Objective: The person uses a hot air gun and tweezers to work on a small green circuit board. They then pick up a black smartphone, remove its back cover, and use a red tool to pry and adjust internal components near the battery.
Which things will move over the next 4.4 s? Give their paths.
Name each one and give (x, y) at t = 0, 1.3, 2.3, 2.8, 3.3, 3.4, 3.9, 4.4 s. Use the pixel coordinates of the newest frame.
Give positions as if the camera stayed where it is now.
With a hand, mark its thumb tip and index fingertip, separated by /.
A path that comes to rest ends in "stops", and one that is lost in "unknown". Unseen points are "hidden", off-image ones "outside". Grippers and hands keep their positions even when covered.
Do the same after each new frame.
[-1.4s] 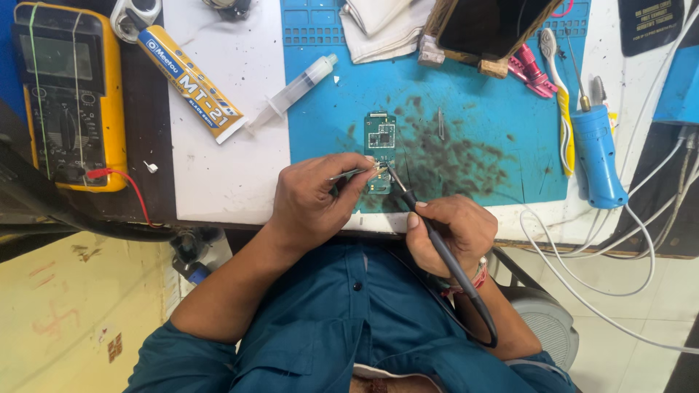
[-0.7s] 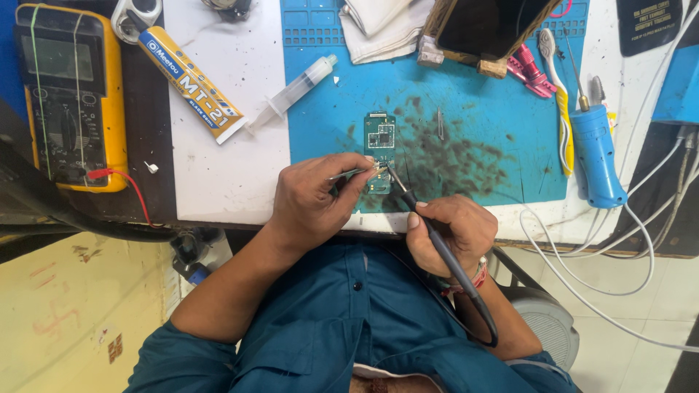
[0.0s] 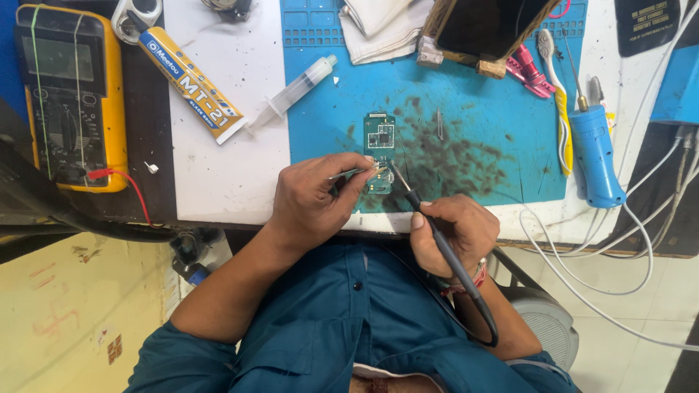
small green circuit board: (379, 153) (379, 153) (378, 163) (369, 167) stops
black soldering iron: (433, 228) (438, 227) (403, 127) hidden hidden hidden hidden hidden
metal tweezers: (349, 172) (344, 130) (305, 101) (305, 101) (305, 101) (305, 101) (305, 101) hidden
black and yellow hot air gun: hidden hidden outside outside outside outside outside (244, 183)
left hand: (370, 173)/(366, 161) (349, 141)/(340, 116) (340, 207)/(335, 174) (114, 228)/(59, 232) (78, 180)/(60, 184) (63, 184)/(54, 185) (6, 183)/outside (292, 294)/(275, 292)
right hand: (420, 211)/(430, 206) (424, 208)/(434, 201) (394, 158)/(416, 141) unknown

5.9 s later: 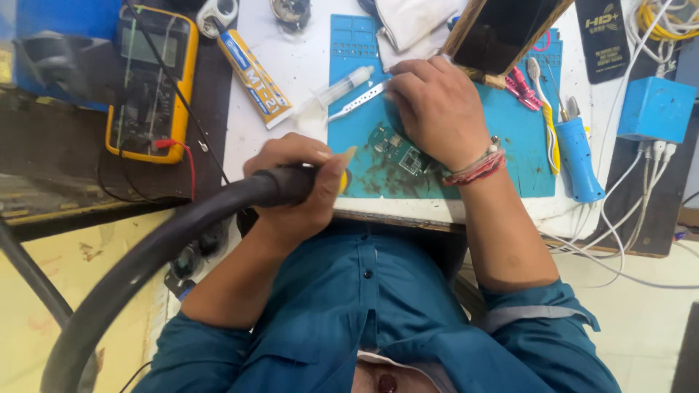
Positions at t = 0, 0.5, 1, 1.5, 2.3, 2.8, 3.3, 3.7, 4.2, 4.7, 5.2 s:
metal tweezers: (358, 100) (359, 111) (497, 104) (482, 155) (442, 172) (444, 177) (430, 190) (428, 186) stops
black and yellow hot air gun: (336, 180) (368, 158) (409, 163) (421, 149) (439, 123) (439, 121) (436, 125) (436, 129) stops
left hand: (341, 157)/(318, 151) (309, 166)/(306, 170) (350, 191)/(343, 193) (357, 191)/(350, 192) (372, 187)/(361, 194) (374, 182)/(360, 188) (362, 181)/(351, 188) (352, 179)/(342, 186) stops
right hand: (390, 95)/(389, 84) (389, 107)/(393, 99) (514, 112)/(519, 125) (462, 154)/(466, 140) (434, 174)/(441, 150) (432, 173)/(441, 157) (416, 185)/(421, 174) stops

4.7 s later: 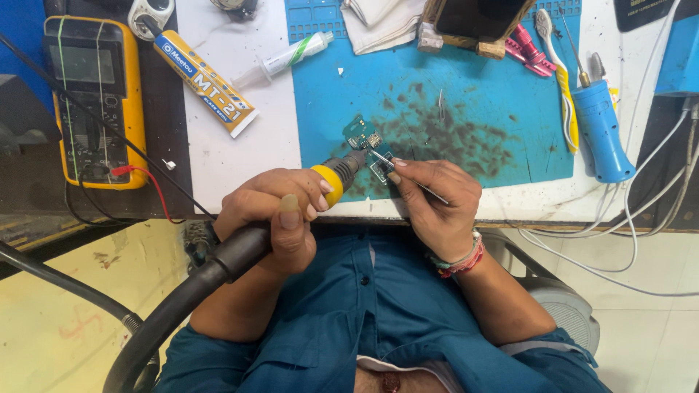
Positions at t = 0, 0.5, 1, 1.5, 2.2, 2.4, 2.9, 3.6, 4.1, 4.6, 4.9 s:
metal tweezers: (411, 178) (411, 177) (411, 178) (414, 180) (420, 171) (418, 150) (415, 162) (403, 165) stops
black and yellow hot air gun: (327, 184) (327, 185) (328, 185) (319, 189) (320, 191) (316, 166) (323, 167) stops
left hand: (292, 207)/(288, 208) (293, 205)/(290, 208) (296, 206)/(292, 210) (292, 205)/(292, 215) (297, 192)/(295, 203) (294, 175)/(293, 187) (296, 183)/(298, 190) (289, 194)/(291, 196) stops
right hand: (397, 175)/(398, 162) (398, 174)/(399, 162) (397, 175)/(399, 163) (405, 180)/(406, 165) (406, 167)/(412, 149) (404, 149)/(412, 135) (403, 160)/(409, 145) (396, 164)/(399, 150) stops

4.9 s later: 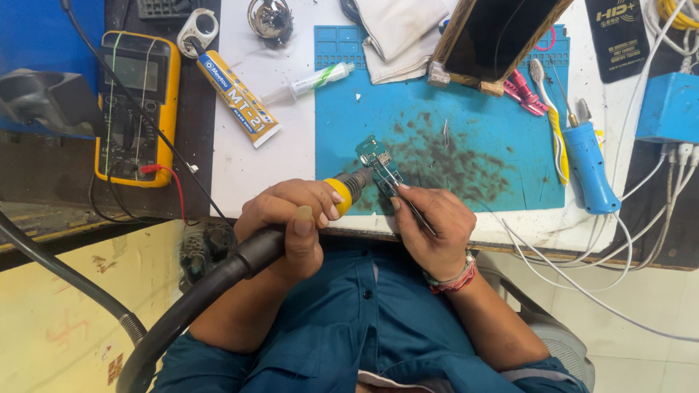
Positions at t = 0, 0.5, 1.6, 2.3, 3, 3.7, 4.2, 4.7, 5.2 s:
small green circuit board: (381, 167) (381, 167) (381, 167) (381, 167) (381, 167) (381, 167) (381, 167) (381, 167) (366, 172)
metal tweezers: (407, 198) (410, 199) (410, 200) (409, 199) (412, 201) (419, 203) (435, 182) (435, 188) (450, 197)
black and yellow hot air gun: (337, 195) (333, 196) (332, 195) (331, 195) (283, 220) outside outside stops
left hand: (304, 218)/(304, 221) (306, 217)/(304, 220) (305, 218)/(302, 220) (304, 219)/(302, 223) (221, 288)/(245, 259) outside/(48, 125) (220, 177)/(234, 169) (387, 219)/(357, 162) (386, 207)/(359, 144)
right hand: (398, 199)/(403, 186) (400, 197)/(406, 185) (400, 198)/(404, 186) (400, 198)/(404, 186) (403, 197)/(408, 186) (405, 199)/(412, 188) (424, 191)/(425, 173) (412, 208)/(424, 179) (443, 195)/(442, 176)

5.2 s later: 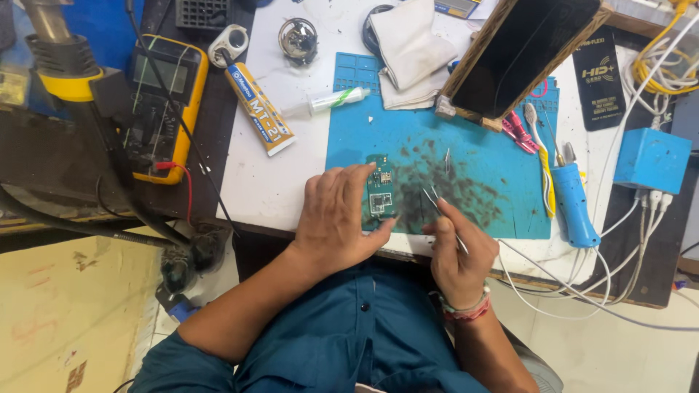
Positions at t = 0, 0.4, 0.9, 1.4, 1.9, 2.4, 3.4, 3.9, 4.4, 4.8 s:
small green circuit board: (380, 187) (371, 188) (370, 188) (370, 188) (371, 188) (359, 152) (331, 128) stops
metal tweezers: (446, 219) (448, 221) (414, 207) (409, 206) (415, 204) (429, 207) (506, 160) stops
left hand: (388, 224)/(371, 164) (373, 220)/(354, 175) (372, 213)/(354, 180) (373, 213)/(356, 180) (374, 212)/(357, 180) (360, 174)/(345, 144) (363, 175)/(355, 141) (363, 178)/(354, 146) (368, 180)/(360, 149) (370, 185)/(363, 153)
right hand: (439, 217)/(439, 200) (436, 215)/(444, 201) (403, 208)/(407, 194) (397, 206)/(403, 190) (405, 205)/(410, 189) (415, 208)/(422, 191) (454, 186)/(469, 160) (427, 179)/(453, 150) (423, 180)/(442, 158) (426, 184)/(448, 160)

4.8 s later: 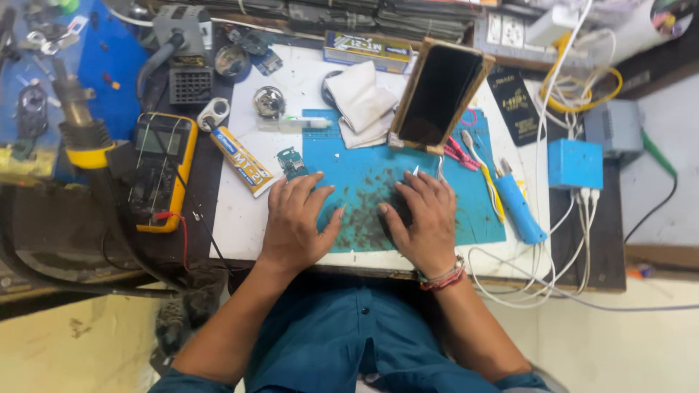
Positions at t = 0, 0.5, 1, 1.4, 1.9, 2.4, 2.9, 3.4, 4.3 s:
small green circuit board: (294, 169) (294, 169) (294, 169) (294, 169) (290, 172) (303, 171) (311, 175) (313, 175) (355, 206)
black smartphone in wooden stand: (440, 96) (440, 96) (442, 89) (447, 81) (451, 82) (445, 64) (434, 64) stops
yellow MT-21 glue tube: (241, 162) (241, 162) (241, 162) (241, 162) (241, 162) (233, 149) stops
left hand: (338, 216)/(328, 191) (353, 229)/(347, 206) (363, 232)/(355, 207) (354, 228)/(348, 206) (315, 193)/(285, 163) (314, 198)/(306, 166) (317, 197)/(301, 166) (312, 199)/(296, 180) (348, 226)/(346, 200)
right hand: (385, 209)/(398, 187) (493, 116)/(486, 99) (489, 77)/(449, 71) (491, 71)/(456, 64) (495, 74)/(458, 79) (495, 50)/(477, 38) (482, 45)/(463, 43) (458, 98)/(481, 80) (433, 175)/(441, 176)

